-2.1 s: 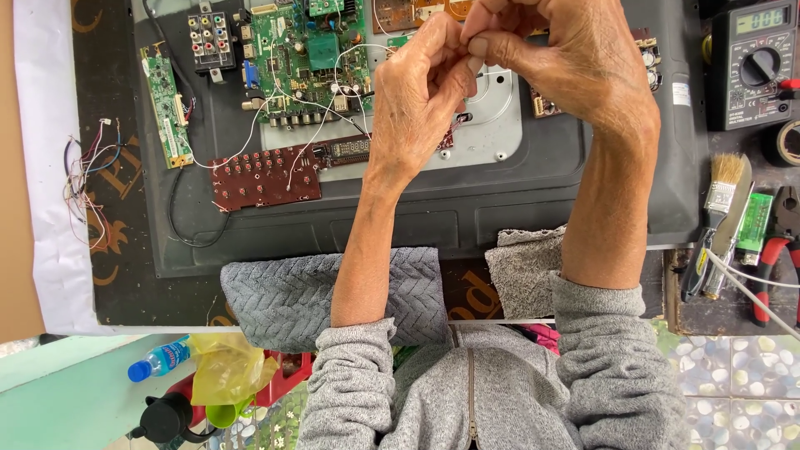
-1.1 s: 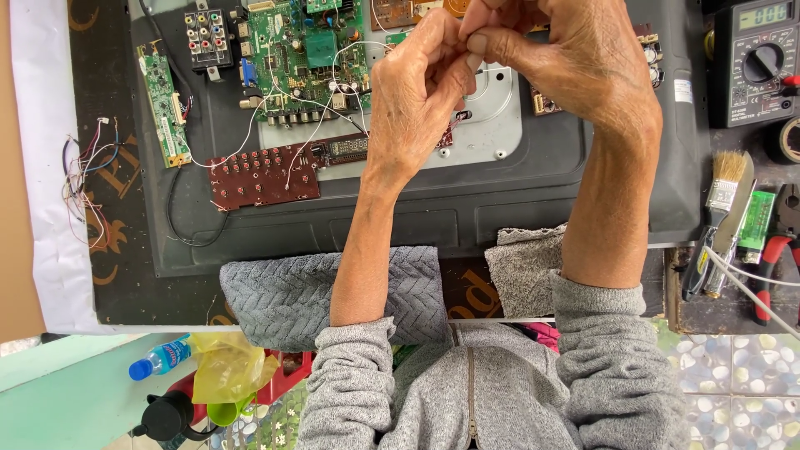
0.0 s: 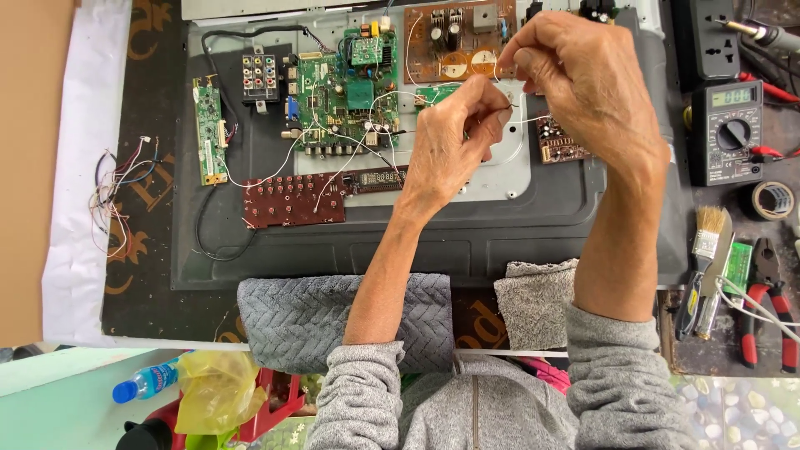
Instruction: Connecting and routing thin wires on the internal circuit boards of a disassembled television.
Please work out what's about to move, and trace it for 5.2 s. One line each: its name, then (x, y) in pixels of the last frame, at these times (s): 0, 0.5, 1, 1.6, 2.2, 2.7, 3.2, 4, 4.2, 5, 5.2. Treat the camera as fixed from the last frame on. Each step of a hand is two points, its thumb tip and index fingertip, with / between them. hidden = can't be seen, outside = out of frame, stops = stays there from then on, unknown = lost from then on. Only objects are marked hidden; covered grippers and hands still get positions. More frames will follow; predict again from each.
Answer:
thin white wire: (498, 72) (496, 93) (487, 92) (486, 86) (485, 82) (514, 73) (518, 74) (521, 78) (525, 75) stops
left hand: (505, 113)/(501, 119) (488, 105)/(488, 113) (491, 103)/(482, 111) (487, 101)/(479, 110) (489, 97)/(486, 106) (488, 92)/(488, 96) (487, 85)/(484, 91) (484, 83)/(480, 92) (483, 83)/(480, 89) (479, 87)/(477, 88) (478, 88)/(476, 88)
right hand: (525, 51)/(511, 64) (505, 74)/(494, 79) (484, 90)/(488, 83) (488, 84)/(491, 81) (486, 75)/(491, 79) (481, 76)/(489, 76) (485, 69)/(496, 73) (486, 77)/(493, 83) (490, 73)/(495, 78) (488, 78)/(495, 79) (490, 81)/(495, 82)

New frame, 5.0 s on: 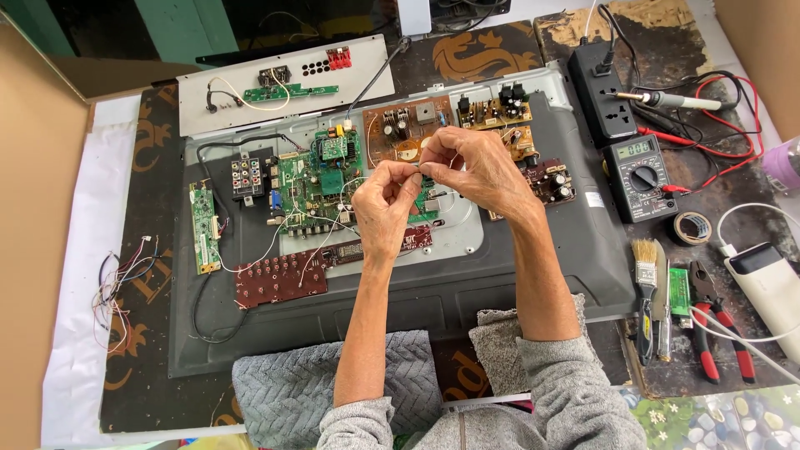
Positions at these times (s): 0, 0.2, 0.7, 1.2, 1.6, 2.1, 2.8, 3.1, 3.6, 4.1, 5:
left hand: (419, 175)/(417, 176) (418, 175)/(417, 176) (418, 174)/(416, 174) (415, 177)/(413, 176) (409, 174)/(411, 177) (411, 172)/(412, 176) (409, 174)/(409, 176) (407, 174)/(409, 176) (406, 174)/(408, 176) (404, 176)/(405, 182) (401, 178)/(404, 184)

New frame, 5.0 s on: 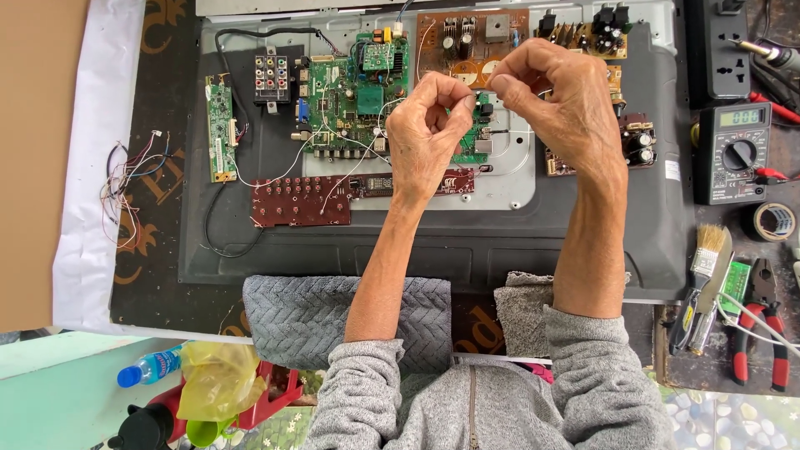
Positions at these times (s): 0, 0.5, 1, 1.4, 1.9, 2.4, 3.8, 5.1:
thin white wire: (531, 95) (521, 97) (490, 99) (489, 94) stops
left hand: (466, 101)/(469, 110) (470, 103)/(470, 113) (471, 114)/(477, 116) (471, 110)/(475, 112) (471, 103)/(472, 108) (473, 102)/(474, 104) (471, 99)/(475, 104) (477, 95)/(477, 91)
right hand: (494, 79)/(497, 91) (495, 94)/(492, 100) (507, 100)/(500, 100) (508, 95)/(500, 95) (500, 92)/(497, 93) (501, 82)/(498, 88) (500, 93)/(497, 96) (511, 92)/(502, 87)

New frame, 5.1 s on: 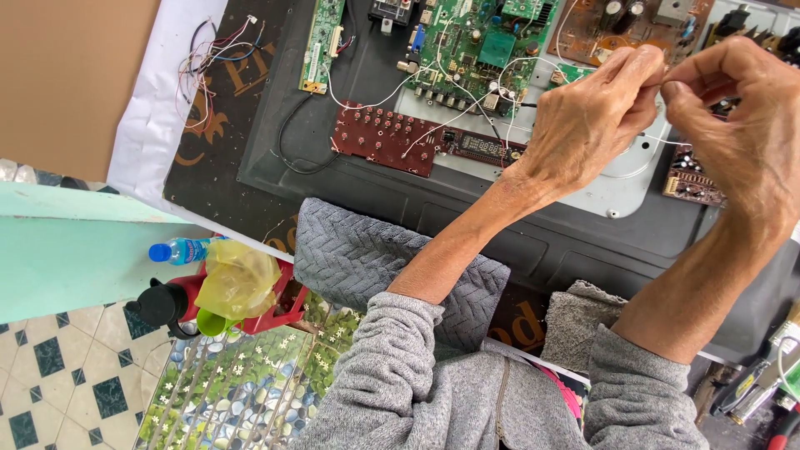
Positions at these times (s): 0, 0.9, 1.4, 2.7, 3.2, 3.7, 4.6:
left hand: (645, 85)/(651, 80) (640, 95)/(647, 81) (648, 91)/(650, 81) (637, 96)/(644, 105) (640, 97)/(643, 108) (645, 93)/(649, 104) (631, 87)/(649, 90)
right hand: (681, 93)/(675, 84) (675, 95)/(667, 85) (680, 93)/(672, 84) (674, 100)/(669, 101) (677, 109)/(673, 101) (705, 89)/(675, 81) (661, 76)/(667, 87)

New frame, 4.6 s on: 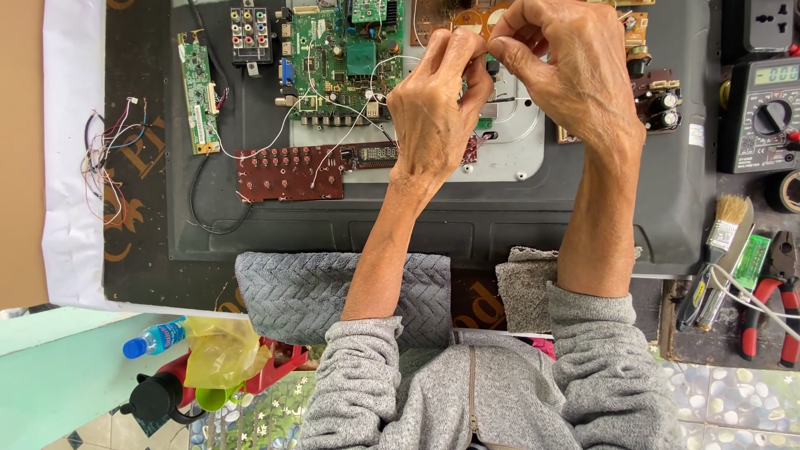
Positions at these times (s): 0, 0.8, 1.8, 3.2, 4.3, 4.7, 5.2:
thin white wire: (489, 37) (484, 50) (492, 49) (498, 52) (518, 38) (519, 34) (526, 23)
left hand: (468, 56)/(478, 55) (471, 65)/(473, 70) (483, 63)/(483, 70) (486, 59)/(486, 70) (471, 61)/(474, 73) (474, 62)/(477, 75) (478, 65)/(480, 77)
right hand: (487, 38)/(498, 46) (493, 42)/(489, 50) (510, 44)/(500, 48) (512, 53)/(506, 51) (531, 63)/(534, 57) (554, 54)/(544, 57) (541, 29)/(550, 28)

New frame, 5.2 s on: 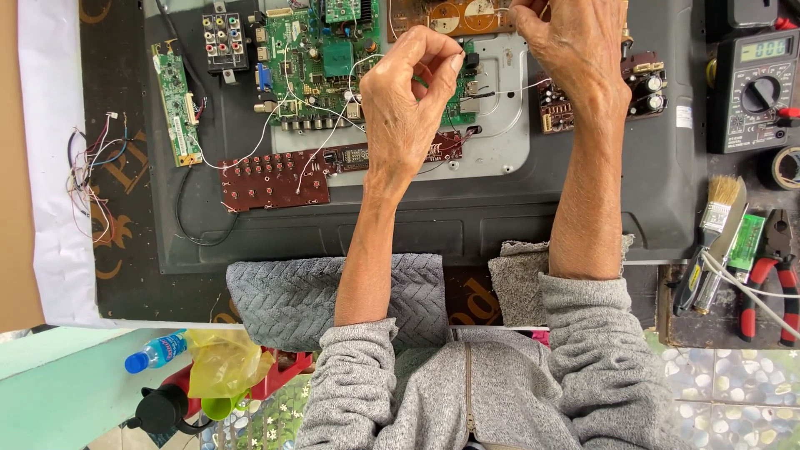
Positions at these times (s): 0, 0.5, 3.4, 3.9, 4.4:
thin white wire: (502, 13) (490, 27) (492, 30) (495, 27) hidden
left hand: (451, 60)/(454, 72) (451, 59)/(454, 71) (354, 40)/(350, 23) (346, 40)/(344, 30) (321, 38)/(327, 32)
right hand: (518, 18)/(527, 16) (513, 39)/(506, 35) (503, 17)/outside outside unknown

